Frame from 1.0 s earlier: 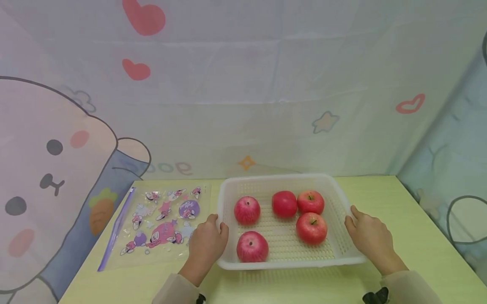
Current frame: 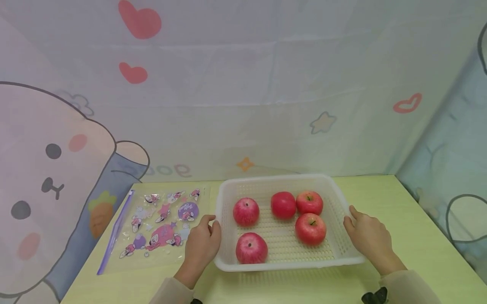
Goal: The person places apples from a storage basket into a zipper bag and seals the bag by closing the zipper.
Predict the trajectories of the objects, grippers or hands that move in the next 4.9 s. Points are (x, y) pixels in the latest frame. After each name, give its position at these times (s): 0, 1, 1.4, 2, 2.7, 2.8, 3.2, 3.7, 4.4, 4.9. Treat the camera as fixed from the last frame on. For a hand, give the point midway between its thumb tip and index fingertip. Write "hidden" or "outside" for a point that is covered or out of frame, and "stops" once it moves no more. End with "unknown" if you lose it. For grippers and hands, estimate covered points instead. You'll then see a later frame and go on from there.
clear printed bag with purple zipper: (155, 229) (155, 229) (155, 229) (155, 229) (155, 229) (154, 230) (153, 231) (152, 234) (152, 237) (151, 238)
left hand: (216, 214) (198, 214) (192, 215) (186, 211) (184, 215) (183, 215) (182, 219) (178, 218) (175, 220) (173, 220)

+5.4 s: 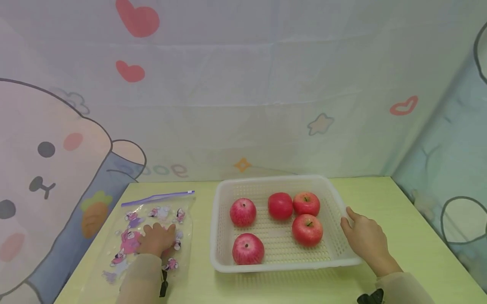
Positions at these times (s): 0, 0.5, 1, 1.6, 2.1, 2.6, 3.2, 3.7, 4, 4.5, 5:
clear printed bag with purple zipper: (145, 242) (145, 244) (145, 244) (143, 243) (143, 242) (142, 242) (141, 242) (138, 242) stops
left hand: (169, 221) (168, 220) (171, 226) (170, 232) (173, 229) (173, 222) (173, 223) (173, 223) (172, 223) (174, 222) (177, 221)

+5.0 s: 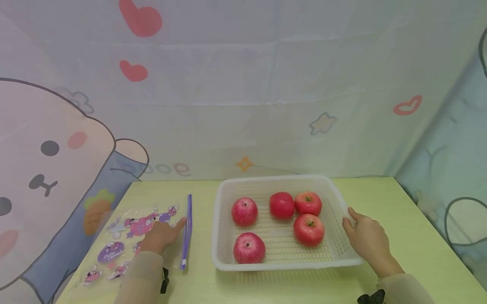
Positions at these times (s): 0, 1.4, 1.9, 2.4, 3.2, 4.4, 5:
clear printed bag with purple zipper: (139, 239) (143, 241) (150, 240) (161, 238) (169, 238) (165, 234) (169, 237)
left hand: (179, 220) (185, 226) (190, 223) (198, 222) (202, 220) (199, 211) (204, 213)

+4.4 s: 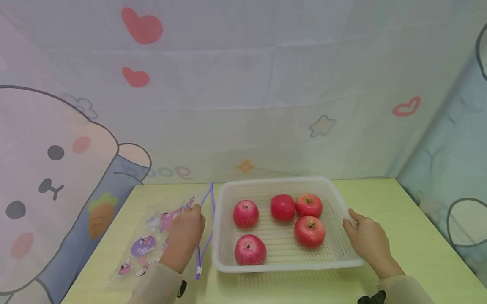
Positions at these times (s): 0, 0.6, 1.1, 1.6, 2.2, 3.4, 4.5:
left hand: (200, 213) (206, 215) (203, 210) (201, 205) (202, 206) (207, 206) (209, 209)
right hand: (339, 210) (339, 211) (339, 210) (340, 210) (340, 213) (319, 213) (306, 220)

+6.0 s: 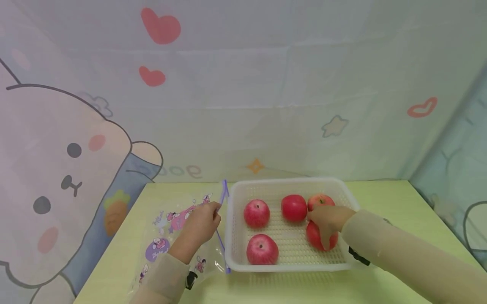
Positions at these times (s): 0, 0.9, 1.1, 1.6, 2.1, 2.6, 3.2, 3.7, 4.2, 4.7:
clear printed bag with purple zipper: (183, 239) (181, 235) (180, 234) (178, 230) (178, 231) (178, 232) (178, 229) (180, 228) (187, 224) (193, 225)
red apple: (322, 234) (321, 234) (320, 231) (320, 224) (319, 220) (318, 217) stops
left hand: (220, 207) (213, 203) (211, 203) (210, 204) (210, 207) (211, 207) (210, 201) (210, 197) (211, 196) (217, 198)
right hand: (311, 231) (308, 229) (307, 226) (307, 219) (307, 214) (305, 214) stops

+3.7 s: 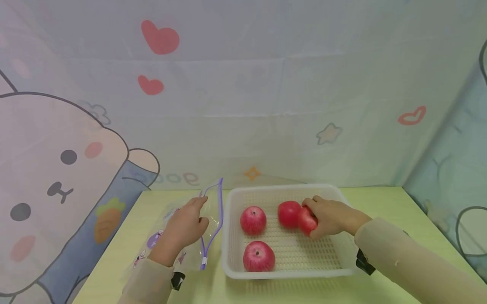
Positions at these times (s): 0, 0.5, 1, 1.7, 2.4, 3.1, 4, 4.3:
clear printed bag with purple zipper: (177, 235) (183, 231) (189, 232) (192, 232) (192, 232) (193, 233) (192, 232) hidden
red apple: (313, 220) (313, 220) (312, 220) (308, 220) (303, 218) (294, 218) (283, 219) hidden
left hand: (206, 203) (208, 201) (214, 204) (215, 205) stops
right hand: (301, 217) (301, 217) (300, 216) (296, 216) (292, 214) (284, 216) (274, 215) unknown

